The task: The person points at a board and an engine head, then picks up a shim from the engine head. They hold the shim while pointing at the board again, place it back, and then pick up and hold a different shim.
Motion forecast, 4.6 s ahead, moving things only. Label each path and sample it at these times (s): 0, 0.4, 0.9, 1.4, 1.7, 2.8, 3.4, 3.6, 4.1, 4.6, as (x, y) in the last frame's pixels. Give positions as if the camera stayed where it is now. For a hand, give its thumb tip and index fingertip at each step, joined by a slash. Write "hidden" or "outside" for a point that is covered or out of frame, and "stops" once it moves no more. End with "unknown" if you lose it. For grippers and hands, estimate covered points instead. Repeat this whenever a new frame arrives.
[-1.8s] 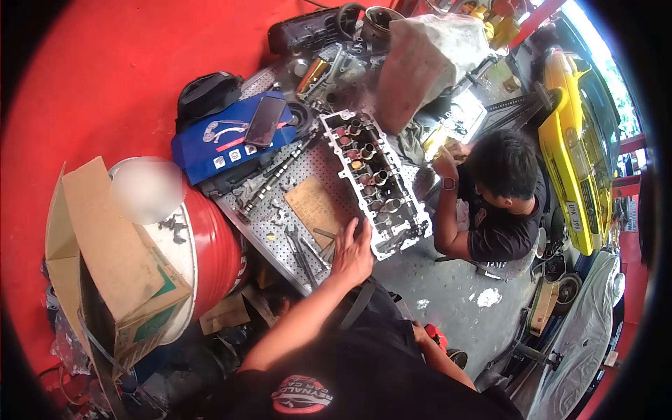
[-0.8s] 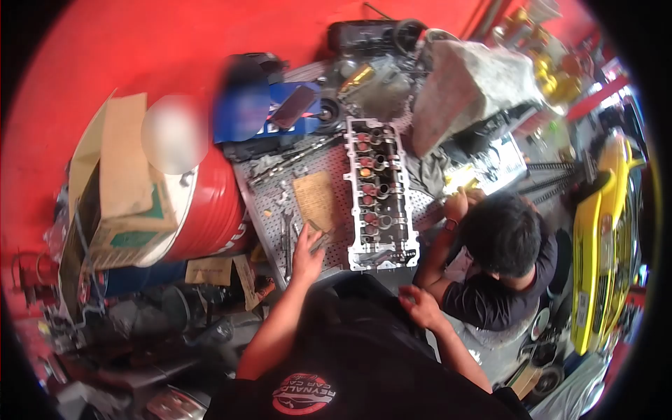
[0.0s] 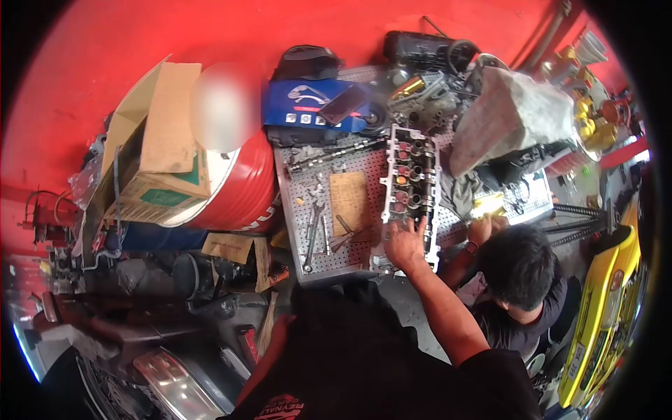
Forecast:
left hand: (285, 317)/(289, 316) (283, 305)/(278, 301) (265, 285)/(260, 279) (258, 263)/(257, 257) (258, 259)/(257, 255) (262, 256)/(262, 255) stops
right hand: (389, 240)/(397, 225) (386, 237)/(394, 221) (392, 222)/(393, 220) (390, 217)/(400, 219) (400, 220)/(404, 222) (395, 220)/(404, 224) (395, 220)/(402, 224) (393, 222)/(397, 222) (391, 237)/(393, 224) (396, 223)/(396, 225)

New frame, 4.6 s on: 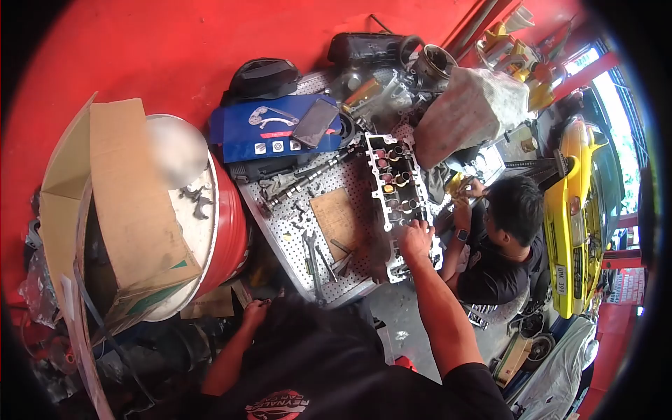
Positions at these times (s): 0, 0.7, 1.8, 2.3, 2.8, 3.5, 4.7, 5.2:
left hand: (268, 303)/(264, 304) (266, 306)/(262, 304) (348, 274)/(340, 256) (319, 249)/(315, 235) (355, 258)/(345, 248) (354, 267)/(347, 254) (330, 258)/(325, 233) (320, 241)/(318, 218)
right hand: (402, 232)/(401, 233) (402, 231)/(405, 230) (429, 267)/(419, 275) stops

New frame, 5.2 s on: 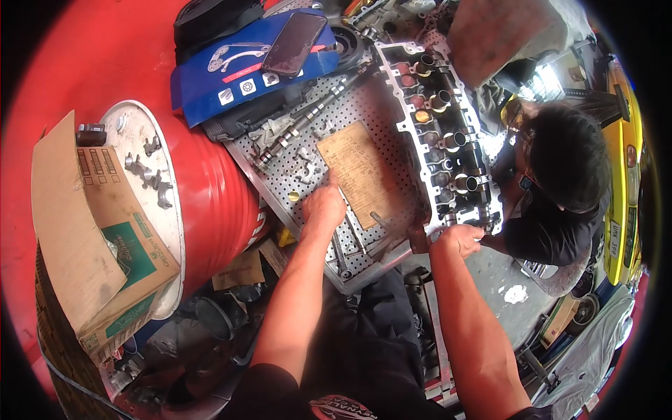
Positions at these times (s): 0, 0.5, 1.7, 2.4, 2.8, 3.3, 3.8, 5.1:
left hand: (333, 199)/(328, 168) (334, 197)/(330, 165) (334, 198)/(331, 166) (444, 175)/(449, 172) (443, 177)/(450, 172) (447, 177)/(450, 177) (449, 172)/(450, 171) (428, 179)/(423, 154)

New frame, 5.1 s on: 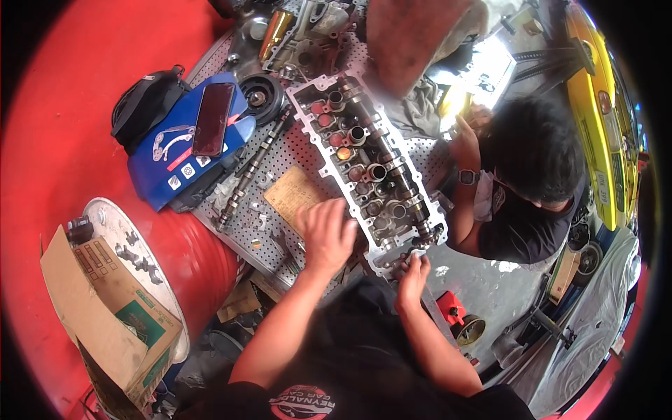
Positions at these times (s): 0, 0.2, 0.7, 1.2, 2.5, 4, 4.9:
left hand: (350, 223)/(339, 203) (290, 238)/(276, 222) (255, 265)/(257, 264) (252, 272)/(265, 271) (250, 272)/(267, 272) (254, 271)/(264, 272) (259, 274)/(264, 272)
right hand: (417, 257)/(424, 256) (390, 281)/(406, 261) (328, 202)/(341, 180) (328, 195)/(338, 167) (323, 188)/(326, 160) (295, 252)/(292, 220) (294, 252)/(291, 222)

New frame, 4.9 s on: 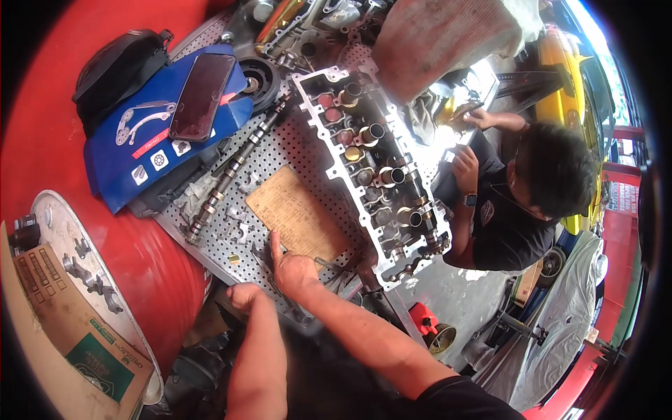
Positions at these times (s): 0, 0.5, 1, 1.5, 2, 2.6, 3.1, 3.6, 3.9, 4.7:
left hand: (233, 294)/(237, 292) (228, 293)/(240, 292) (225, 293)/(241, 290) (227, 293)/(242, 292) (228, 291)/(241, 291) (229, 291)/(238, 292) (228, 293)/(242, 293) (226, 291)/(239, 294) (231, 299)/(220, 297) (363, 181)/(375, 176)
right hand: (284, 269)/(280, 233) (285, 269)/(281, 232) (286, 269)/(282, 232) (283, 268)/(279, 234) (284, 267)/(283, 231) (375, 182)/(375, 175) (369, 183)/(370, 178) (394, 217)/(402, 214) (344, 274)/(347, 267) (356, 262)/(356, 260)

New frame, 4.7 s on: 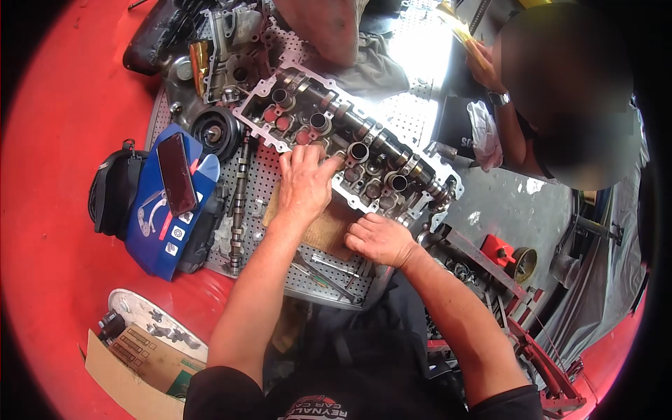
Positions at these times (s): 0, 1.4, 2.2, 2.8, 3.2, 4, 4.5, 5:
round metal valve shim: hidden hidden (292, 195) (282, 218) (280, 245) (293, 388) (296, 398) hidden
left hand: (328, 173)/(338, 161) (322, 157)/(322, 150) (289, 201)/(280, 194) (285, 223)/(274, 215) (283, 248)/(273, 244) (296, 393)/(296, 402) (293, 400)/(287, 398) (297, 363)/(293, 351)
right hand: (360, 244)/(359, 243) (359, 245)/(358, 242) (359, 245)/(357, 243) (355, 245)/(357, 243) (361, 247)/(350, 239) (304, 382)/(307, 384) (303, 401)/(304, 397) (330, 376)/(330, 372)

